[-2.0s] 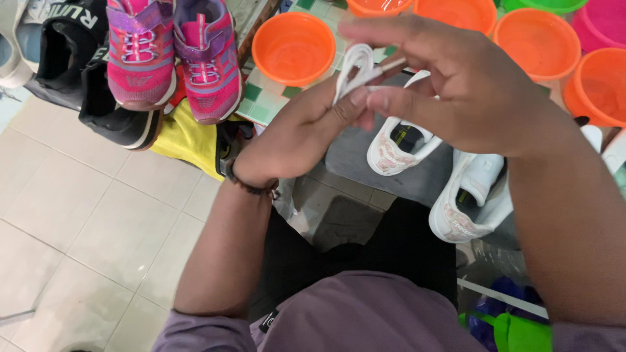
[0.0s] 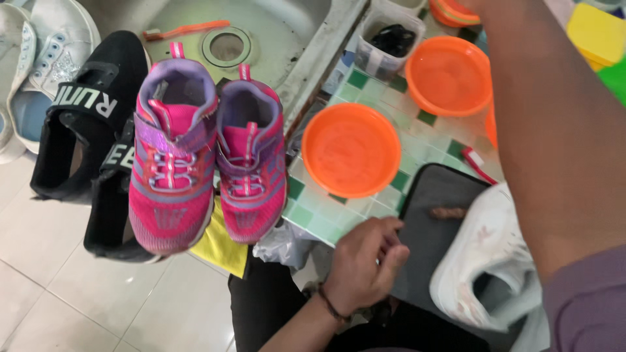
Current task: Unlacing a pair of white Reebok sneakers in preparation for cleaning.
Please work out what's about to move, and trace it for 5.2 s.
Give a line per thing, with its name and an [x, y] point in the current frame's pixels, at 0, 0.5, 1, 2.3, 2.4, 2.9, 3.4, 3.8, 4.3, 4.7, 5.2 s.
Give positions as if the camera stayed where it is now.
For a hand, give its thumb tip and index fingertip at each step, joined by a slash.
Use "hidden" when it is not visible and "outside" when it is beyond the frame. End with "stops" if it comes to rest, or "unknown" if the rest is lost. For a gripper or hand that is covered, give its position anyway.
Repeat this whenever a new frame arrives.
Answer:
white Reebok sneaker: [489, 259] [489, 259] [489, 259] [489, 259] [489, 259] [489, 259] [496, 314] [514, 340] [482, 326] [456, 351] outside
white shoelace: hidden hidden [539, 245] [534, 323] [510, 304] outside [535, 331] outside [503, 350] outside outside
left hand: [403, 252]/[404, 232] [416, 259]/[406, 240] [420, 252]/[418, 245] [508, 349]/[491, 343] [443, 310]/[437, 313] outside outside outside [443, 312]/[428, 314] outside outside

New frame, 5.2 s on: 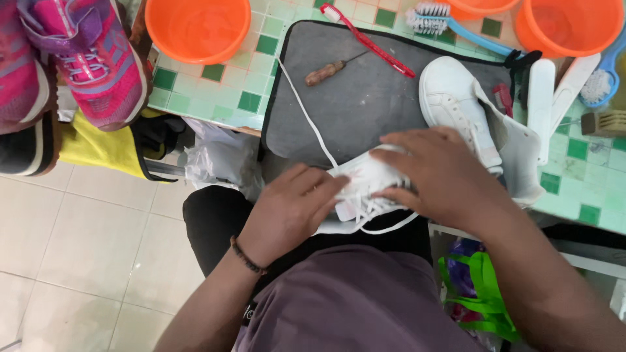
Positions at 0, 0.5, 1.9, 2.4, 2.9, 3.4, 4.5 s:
white Reebok sneaker: [367, 186] [399, 122] [346, 110] [347, 113] [385, 100] [423, 103] [401, 115]
white shoelace: [370, 200] [359, 145] [350, 104] [360, 113] [407, 96] [417, 81] [409, 100]
left hand: [342, 202]/[349, 185] [355, 157]/[353, 154] [341, 147]/[333, 149] [386, 161]/[375, 163] [339, 251]/[358, 229] [329, 144]/[330, 125] [347, 230]/[388, 185]
right hand: [382, 199]/[373, 159] [374, 162]/[375, 162] [422, 187]/[418, 185] [403, 145]/[406, 150] [473, 124]/[474, 134] [479, 126]/[481, 140] [486, 118]/[484, 126]

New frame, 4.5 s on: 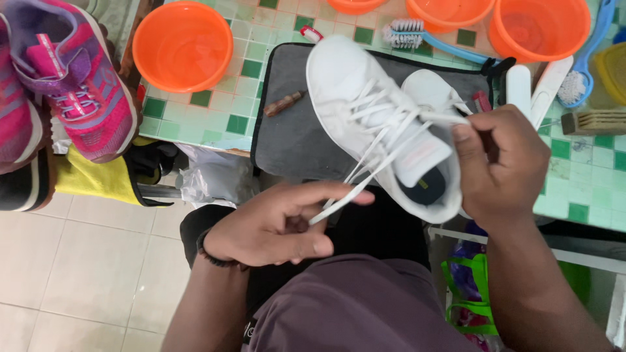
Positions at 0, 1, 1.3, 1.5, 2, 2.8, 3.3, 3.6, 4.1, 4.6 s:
white Reebok sneaker: [383, 129] [360, 148] [360, 158] [364, 172] [351, 174] [362, 168] [374, 179] [389, 162] [410, 153] [447, 121]
white shoelace: [383, 119] [362, 134] [357, 144] [365, 159] [345, 170] [359, 151] [371, 174] [385, 163] [388, 159] [410, 122]
left hand: [331, 248]/[370, 201] [344, 174]/[342, 169] [326, 180]/[325, 178] [322, 184]/[322, 184] [305, 185]/[308, 186] [344, 201]/[339, 169] [359, 257]/[330, 236] [285, 314]/[328, 265] [237, 345]/[263, 312] [266, 238]/[264, 241]
right hand: [464, 129]/[463, 136] [384, 184]/[401, 152] [367, 215]/[395, 219] [417, 245]/[380, 200] [531, 325]/[513, 318] [399, 195]/[405, 189] [432, 172]/[432, 169] [456, 162]/[457, 161] [479, 151]/[484, 152] [505, 139]/[514, 151]

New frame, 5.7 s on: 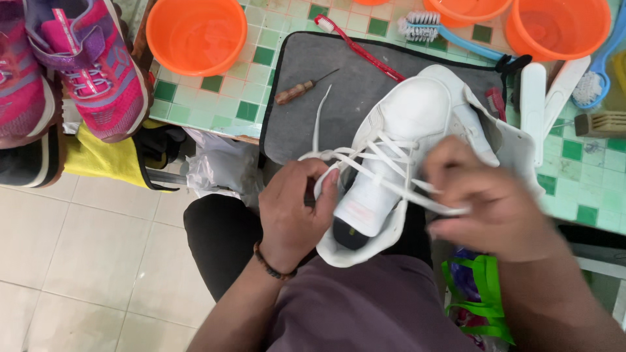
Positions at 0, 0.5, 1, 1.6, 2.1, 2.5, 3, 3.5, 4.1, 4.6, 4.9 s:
white Reebok sneaker: [383, 168] [319, 148] [359, 159] [365, 157] [378, 150] [357, 129] [391, 134] [456, 104] [383, 140] [375, 164] [354, 158]
white shoelace: [381, 161] [332, 133] [365, 140] [365, 135] [385, 143] [392, 134] [394, 125] [414, 102] [383, 128] [370, 150] [356, 148]
left hand: [332, 177]/[326, 180] [297, 175]/[291, 182] [337, 186]/[332, 195] [351, 183]/[341, 173] [370, 202]/[329, 212] [390, 166]/[388, 164] [391, 166]/[381, 146] [289, 193]/[292, 171] [362, 183]/[359, 175] [328, 176]/[323, 178] [319, 178]/[313, 177]
right hand: [439, 228]/[453, 218] [518, 208]/[535, 153] [510, 140]/[550, 144] [400, 169]/[404, 172] [438, 149]/[432, 146] [415, 160]/[410, 148] [440, 148]/[436, 142] [505, 120]/[505, 131] [395, 170]/[407, 144] [442, 263]/[424, 237] [443, 224]/[426, 202]

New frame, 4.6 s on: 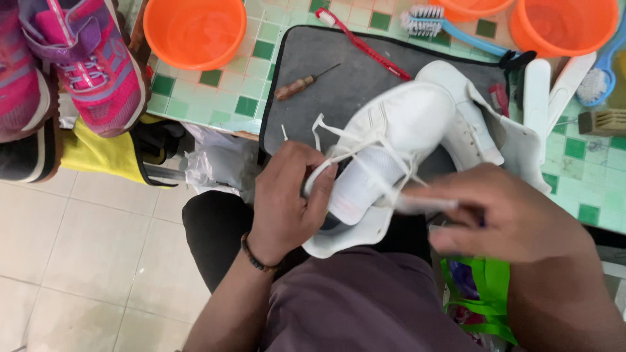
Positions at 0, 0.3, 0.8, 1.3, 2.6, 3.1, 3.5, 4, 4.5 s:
white Reebok sneaker: [377, 161] [355, 154] [347, 159] [384, 166] [376, 152] [377, 151] [376, 152] [350, 141] [369, 144]
white shoelace: [372, 147] [357, 145] [365, 171] [357, 143] [398, 153] [414, 147] [389, 141] [476, 145] [384, 122]
left hand: [328, 173]/[323, 175] [320, 175]/[313, 174] [311, 176]/[304, 178] [348, 185]/[338, 185] [337, 151]/[340, 141] [341, 153]/[342, 146] [346, 157]/[344, 150] [322, 139]/[313, 136] [347, 158]/[352, 124]
right hand: [444, 261]/[425, 234] [445, 222]/[428, 199] [492, 328]/[538, 306] [392, 186]/[396, 161] [445, 227]/[431, 231] [451, 279]/[432, 296] [380, 198]/[392, 175] outside/[543, 348] [404, 170]/[415, 182]

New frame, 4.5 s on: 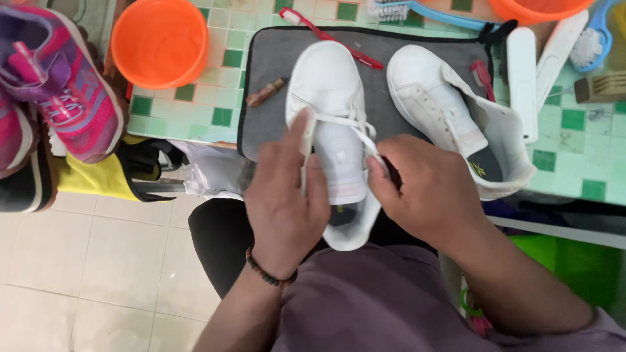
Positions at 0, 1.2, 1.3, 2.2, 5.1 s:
white Reebok sneaker: [335, 145] [387, 128] [387, 127] [409, 94] [225, 252]
white shoelace: [344, 121] [333, 174] [328, 166] [283, 155] hidden
left hand: [312, 161]/[310, 127] outside/[283, 292] outside/[302, 262] [171, 295]/[191, 290] [195, 291]/[209, 235]
right hand: [376, 167]/[389, 178] [452, 90]/[462, 97] [458, 84]/[470, 93] [484, 66]/[500, 75] unknown

